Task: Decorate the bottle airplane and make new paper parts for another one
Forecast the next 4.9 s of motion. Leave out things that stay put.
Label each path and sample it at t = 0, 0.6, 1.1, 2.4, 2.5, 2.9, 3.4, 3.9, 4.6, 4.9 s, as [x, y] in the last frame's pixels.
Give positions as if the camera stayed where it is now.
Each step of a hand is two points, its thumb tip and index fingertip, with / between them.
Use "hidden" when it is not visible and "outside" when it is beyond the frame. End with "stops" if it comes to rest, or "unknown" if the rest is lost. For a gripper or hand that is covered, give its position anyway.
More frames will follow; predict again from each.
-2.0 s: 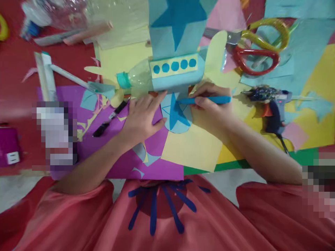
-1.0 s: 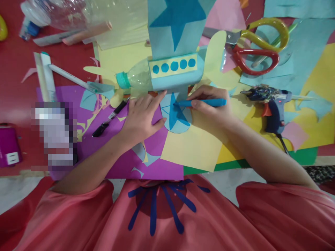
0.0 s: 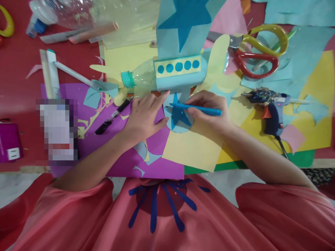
blue marker: [197, 109] [190, 112] [191, 112] [193, 111] [193, 111] [194, 111] [195, 113] [196, 111] [197, 110] [197, 113]
right hand: [185, 109]/[185, 107] [179, 116]/[177, 113] [180, 115]/[178, 113] [180, 113]/[180, 111] [180, 114]/[180, 112] [180, 113]/[181, 111] [180, 115]/[183, 114] [180, 113]/[183, 113] [183, 110]/[183, 111] [182, 114]/[185, 115]

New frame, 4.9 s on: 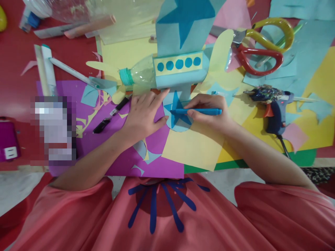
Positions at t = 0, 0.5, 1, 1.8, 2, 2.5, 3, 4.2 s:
blue marker: [197, 112] [199, 108] [199, 111] [202, 107] [199, 110] [207, 105] [216, 99] [214, 99]
right hand: [183, 113]/[185, 114] [184, 108]/[185, 109] [184, 112]/[187, 115] [188, 107]/[188, 107] [186, 110]/[187, 111] [193, 103]/[189, 106] [189, 96]/[193, 103] [188, 98]/[193, 103]

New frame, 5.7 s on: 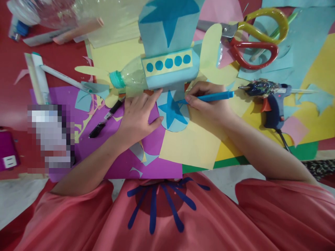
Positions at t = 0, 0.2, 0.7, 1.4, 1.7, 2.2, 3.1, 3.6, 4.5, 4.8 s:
blue marker: [208, 98] [210, 97] [209, 96] [209, 96] [210, 97] [211, 97] [214, 95] stops
right hand: [183, 98]/[188, 104] [185, 101]/[191, 106] [184, 97]/[188, 103] [185, 97]/[188, 102] [186, 100]/[190, 106] [187, 97]/[190, 103] [190, 96]/[193, 103] [190, 96]/[193, 104] [190, 97]/[193, 104] [190, 93]/[197, 103]

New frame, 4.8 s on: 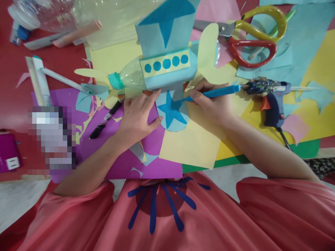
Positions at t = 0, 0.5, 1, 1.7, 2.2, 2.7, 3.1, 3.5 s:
blue marker: [213, 94] [214, 94] [213, 95] [218, 98] [267, 49] [240, 33] [307, 19] [245, 70]
bottle airplane with blue paper wings: [166, 70] [166, 70] [166, 70] [166, 70] [166, 70] [164, 59] [189, 33] [176, 51]
left hand: [157, 115]/[158, 92] [157, 115]/[159, 93] [158, 115]/[160, 93] [157, 115]/[158, 93] [156, 115]/[158, 93] [151, 109]/[155, 86] [155, 122]/[161, 110] [165, 137]/[174, 120]
right hand: [189, 93]/[196, 103] [190, 94]/[196, 104] [192, 93]/[197, 103] [192, 93]/[197, 105] [231, 72]/[227, 57] [209, 53]/[209, 25] [277, 5]/[289, 41] [222, 72]/[221, 93]

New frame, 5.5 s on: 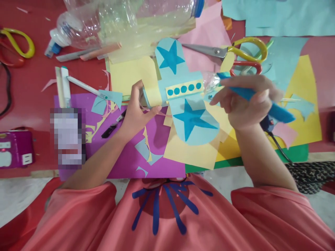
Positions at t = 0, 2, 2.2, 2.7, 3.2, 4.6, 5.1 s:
blue marker: [255, 98] [183, 90] [185, 89] [192, 84] [203, 74] [188, 112] [184, 117]
bottle airplane with blue paper wings: [186, 89] [188, 93] [189, 93] [190, 93] [192, 95] [187, 89] [187, 89]
left hand: [161, 110]/[149, 82] [164, 113]/[153, 85] [164, 112]/[154, 86] [163, 112]/[154, 85] [163, 112]/[152, 85] [164, 113]/[154, 90] [163, 113]/[152, 89]
right hand: [264, 84]/[218, 82] [159, 92]/[167, 98] [161, 91]/[169, 97] [168, 87]/[179, 95] [177, 75]/[182, 86] [167, 105]/[172, 111] [165, 110]/[166, 115]

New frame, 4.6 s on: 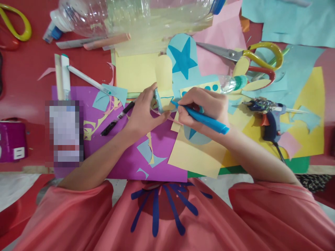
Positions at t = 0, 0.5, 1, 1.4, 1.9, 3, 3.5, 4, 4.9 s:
blue marker: [200, 117] [195, 122] [202, 110] [200, 106] [201, 110] [200, 107] [206, 113] [213, 109] [200, 112]
right hand: [178, 108]/[182, 115] [175, 112]/[175, 118] [175, 105]/[178, 109] [174, 101]/[175, 103] [174, 106]/[177, 111] [172, 104]/[179, 107] [183, 107]/[189, 115] [183, 106]/[191, 114] [175, 108]/[178, 113]

